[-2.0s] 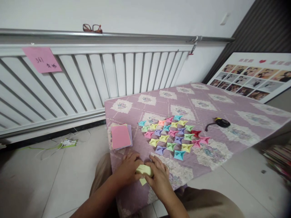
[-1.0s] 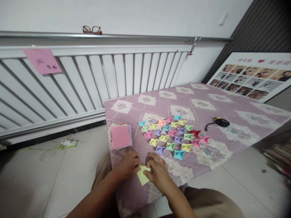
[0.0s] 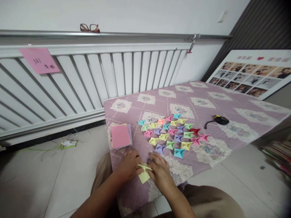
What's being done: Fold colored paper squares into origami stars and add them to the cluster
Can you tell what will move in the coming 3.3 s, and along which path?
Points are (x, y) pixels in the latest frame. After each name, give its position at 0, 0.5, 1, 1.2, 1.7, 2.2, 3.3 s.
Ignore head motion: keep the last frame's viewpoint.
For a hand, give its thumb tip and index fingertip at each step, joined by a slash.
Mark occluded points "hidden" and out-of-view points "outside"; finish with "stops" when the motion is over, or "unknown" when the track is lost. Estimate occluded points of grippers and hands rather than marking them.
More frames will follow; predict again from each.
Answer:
left hand: (142, 170)/(141, 165) (143, 178)/(142, 166) (142, 180)/(142, 166) (138, 168)/(140, 167) (137, 169)/(136, 170) (136, 172)/(138, 170) (132, 160)/(136, 147)
right hand: (150, 170)/(149, 168) (146, 170)/(147, 169) (146, 170)/(147, 169) (147, 170)/(147, 169) (148, 171)/(147, 174) (154, 177)/(148, 173) (163, 171)/(156, 155)

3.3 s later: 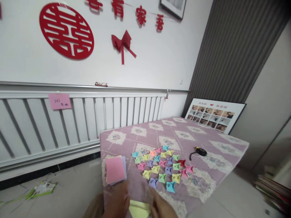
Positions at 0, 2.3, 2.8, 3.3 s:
pale yellow folded paper: (139, 210) (137, 200) hidden hidden

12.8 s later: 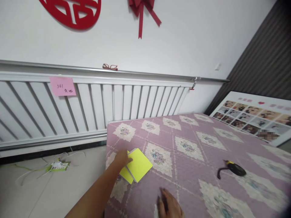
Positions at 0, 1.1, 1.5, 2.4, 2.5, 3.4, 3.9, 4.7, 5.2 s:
stack of colored paper squares: (138, 165) (139, 165) (139, 165) (139, 166) (139, 165) (140, 168) (141, 170) (126, 165) (127, 166)
bright yellow paper square: (139, 164) (139, 164) (140, 165) (140, 165) (140, 165) (140, 168) (141, 169) (126, 164) (127, 165)
left hand: (131, 160)/(127, 153) (131, 162)/(129, 154) (132, 161)/(129, 154) (132, 158)/(130, 154) (132, 158)/(130, 155) (137, 154)/(135, 151) (139, 155)/(137, 152) (126, 154)/(125, 153) (123, 155)/(122, 152)

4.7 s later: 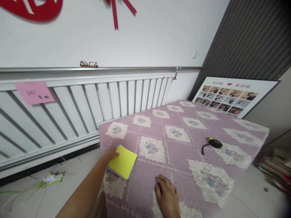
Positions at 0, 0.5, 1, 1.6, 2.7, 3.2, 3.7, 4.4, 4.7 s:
stack of colored paper squares: (123, 162) (123, 162) (124, 161) (128, 169) (145, 195) (126, 157) (121, 156) (121, 158) (121, 158)
bright yellow paper square: (123, 161) (123, 162) (124, 161) (128, 169) (145, 196) (126, 157) (121, 155) stops
left hand: (121, 152)/(120, 150) (118, 153)/(117, 151) (120, 151)/(119, 151) (125, 166)/(122, 159) unknown
right hand: (158, 185)/(156, 179) (158, 185)/(156, 179) (158, 184)/(156, 179) (155, 184)/(156, 175) (147, 194)/(146, 189) (154, 182)/(153, 178) (152, 186)/(150, 185) (151, 187)/(149, 186) (152, 187)/(149, 188)

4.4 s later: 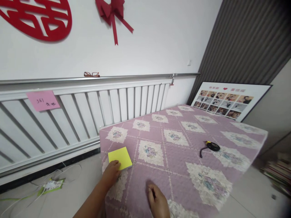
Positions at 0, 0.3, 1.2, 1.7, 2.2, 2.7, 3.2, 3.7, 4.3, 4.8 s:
bright yellow paper square: (120, 159) (120, 159) (116, 158) (119, 155) (119, 155) (141, 192) stops
left hand: (118, 171)/(121, 165) (119, 169)/(120, 165) (115, 166)/(117, 168) (119, 162)/(117, 158) (117, 162)/(116, 161) (133, 208)/(139, 204) (134, 215)/(140, 203) stops
right hand: (149, 188)/(147, 188) (149, 189)/(147, 190) (151, 212)/(147, 209) (151, 201)/(147, 204) (149, 199)/(147, 201) (157, 196)/(155, 188) (155, 198)/(151, 194) (155, 199)/(151, 197) stops

